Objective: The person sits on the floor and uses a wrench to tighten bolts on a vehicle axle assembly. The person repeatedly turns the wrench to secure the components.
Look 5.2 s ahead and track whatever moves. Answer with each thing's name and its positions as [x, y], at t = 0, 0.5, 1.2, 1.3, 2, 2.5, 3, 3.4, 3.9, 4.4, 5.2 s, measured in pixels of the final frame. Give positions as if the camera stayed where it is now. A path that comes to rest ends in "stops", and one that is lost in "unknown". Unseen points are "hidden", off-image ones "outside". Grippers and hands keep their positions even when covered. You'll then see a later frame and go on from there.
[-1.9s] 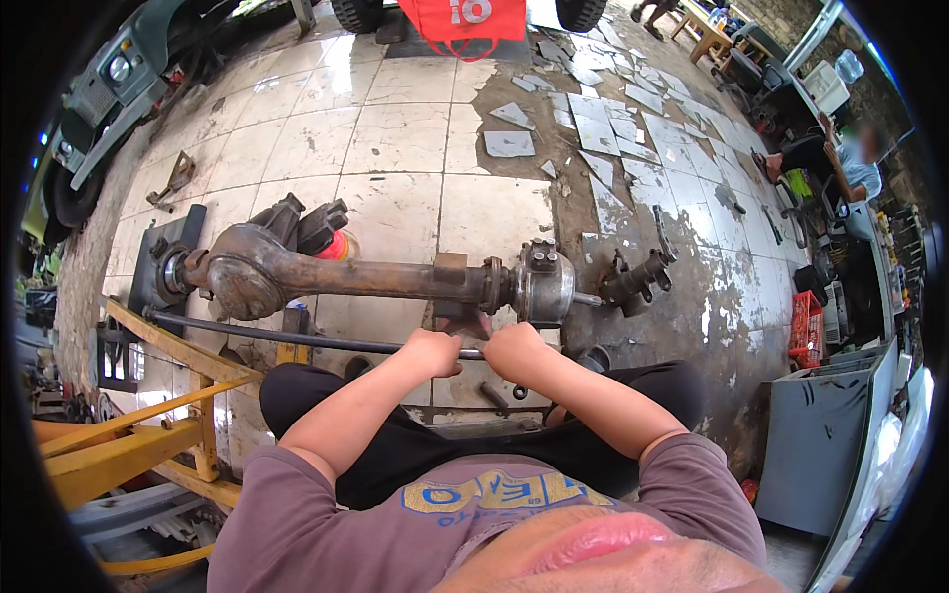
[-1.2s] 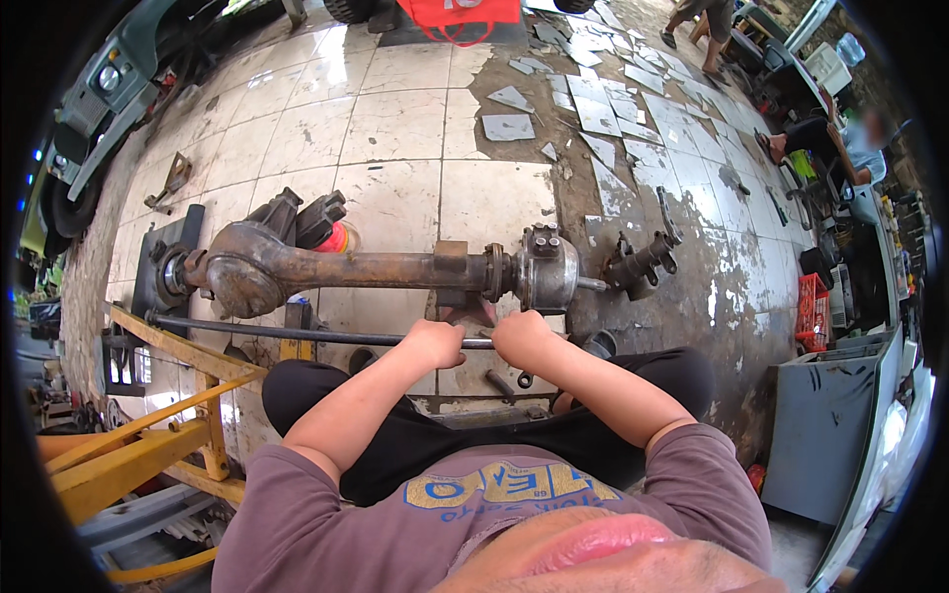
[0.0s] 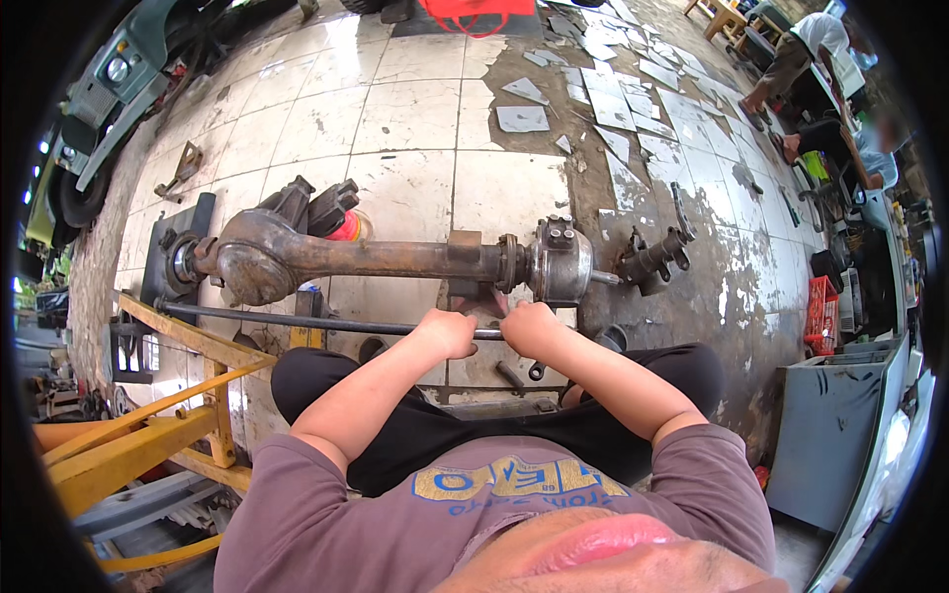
long dark steel tie rod: [341, 325] [341, 325] [343, 324] [340, 327] [343, 327] [329, 327] [326, 327] [327, 323] [326, 326] stops

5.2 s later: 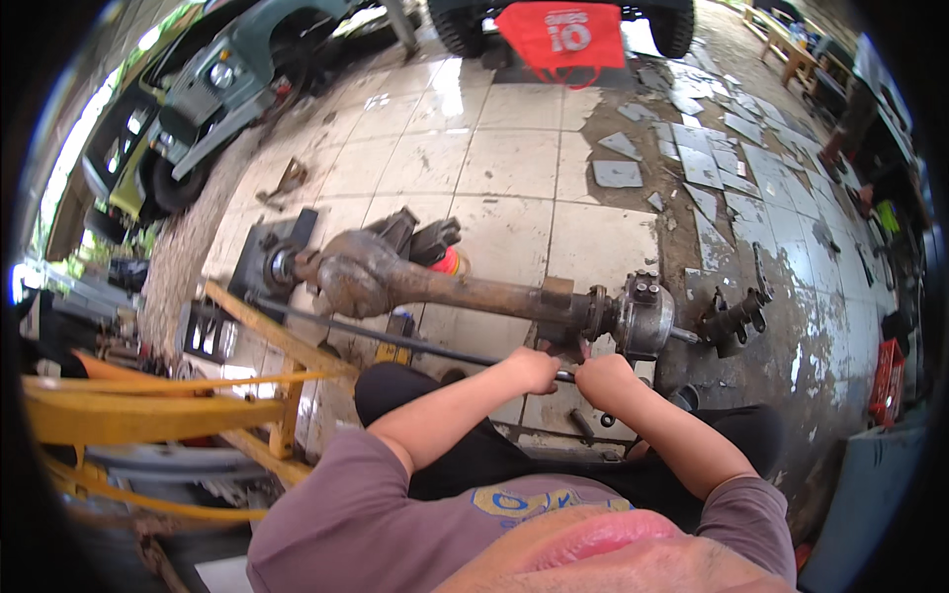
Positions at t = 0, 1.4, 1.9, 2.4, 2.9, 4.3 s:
long dark steel tie rod: [414, 344] [421, 347] [420, 345] [423, 345] [425, 345] [435, 350]

